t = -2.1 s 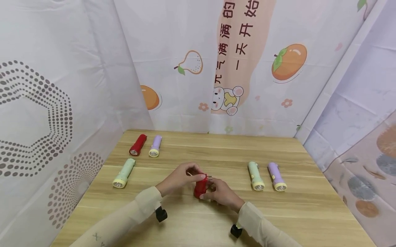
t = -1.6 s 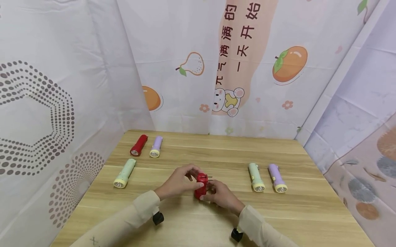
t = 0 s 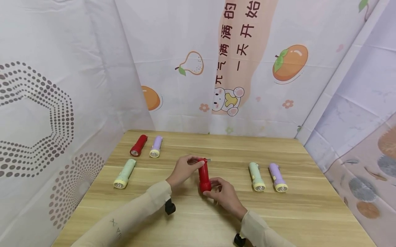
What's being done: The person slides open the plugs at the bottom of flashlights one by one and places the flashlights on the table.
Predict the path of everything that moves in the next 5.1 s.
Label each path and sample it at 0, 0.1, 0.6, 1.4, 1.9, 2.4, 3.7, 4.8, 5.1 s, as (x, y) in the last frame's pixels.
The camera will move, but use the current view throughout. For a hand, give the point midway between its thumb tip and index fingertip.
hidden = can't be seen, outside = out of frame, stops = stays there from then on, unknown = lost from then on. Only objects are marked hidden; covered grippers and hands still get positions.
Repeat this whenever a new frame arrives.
red flashlight: (204, 176) (205, 176) (211, 174) (221, 174) (228, 174) (231, 174) (236, 177) stops
left hand: (202, 162) (202, 162) (208, 160) (218, 161) (227, 162) (230, 163) (235, 167) (229, 166) (222, 169)
right hand: (205, 189) (205, 188) (211, 187) (222, 187) (228, 187) (232, 187) (238, 185) (241, 180) (235, 179)

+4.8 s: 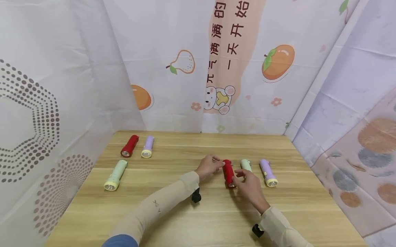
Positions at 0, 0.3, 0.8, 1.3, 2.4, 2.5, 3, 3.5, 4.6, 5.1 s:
left hand: (222, 164) (215, 167) (199, 177) (191, 182) (147, 154) (146, 152) (142, 143) stops
right hand: (234, 177) (228, 177) (211, 187) (204, 189) (175, 178) (173, 177) (163, 171) (156, 165) (145, 154) (144, 157)

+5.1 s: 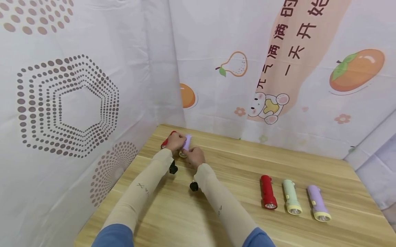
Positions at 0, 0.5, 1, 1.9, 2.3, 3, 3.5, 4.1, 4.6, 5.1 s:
purple flashlight: (186, 145) (184, 145) (184, 145) (195, 156) (205, 166) (216, 181) (216, 183) (216, 188) (217, 193) (216, 195)
left hand: (183, 140) (182, 137) (182, 135) (194, 146) (202, 155) (215, 168) (215, 170) (217, 177) (217, 186) (217, 189)
right hand: (182, 154) (182, 154) (180, 156) (193, 169) (203, 179) (213, 195) (213, 197) (214, 200) stops

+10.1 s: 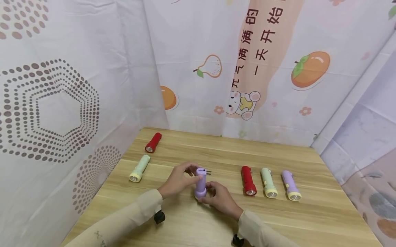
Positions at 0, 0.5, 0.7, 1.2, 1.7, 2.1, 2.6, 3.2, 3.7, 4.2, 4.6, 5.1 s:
purple flashlight: (200, 183) (206, 181) (209, 180) (217, 177) (221, 177) (224, 177) stops
left hand: (200, 175) (206, 170) (210, 168) (216, 164) (219, 164) (223, 164) (226, 166) (226, 169) (225, 170) (223, 169) (219, 172) (211, 183)
right hand: (199, 196) (205, 194) (207, 193) (216, 190) (220, 190) (223, 189) (225, 189) (226, 189) (227, 188) (230, 183) (227, 184) (220, 190)

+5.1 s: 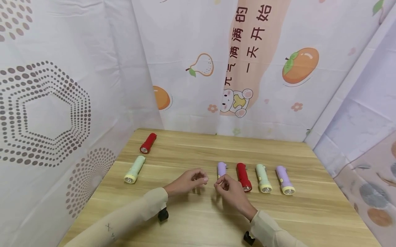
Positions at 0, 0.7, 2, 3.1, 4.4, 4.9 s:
left hand: (206, 181) (190, 172) (136, 148) (137, 153) (138, 157) (134, 156)
right hand: (215, 187) (205, 189) (162, 188) (133, 185) (128, 182) (128, 183)

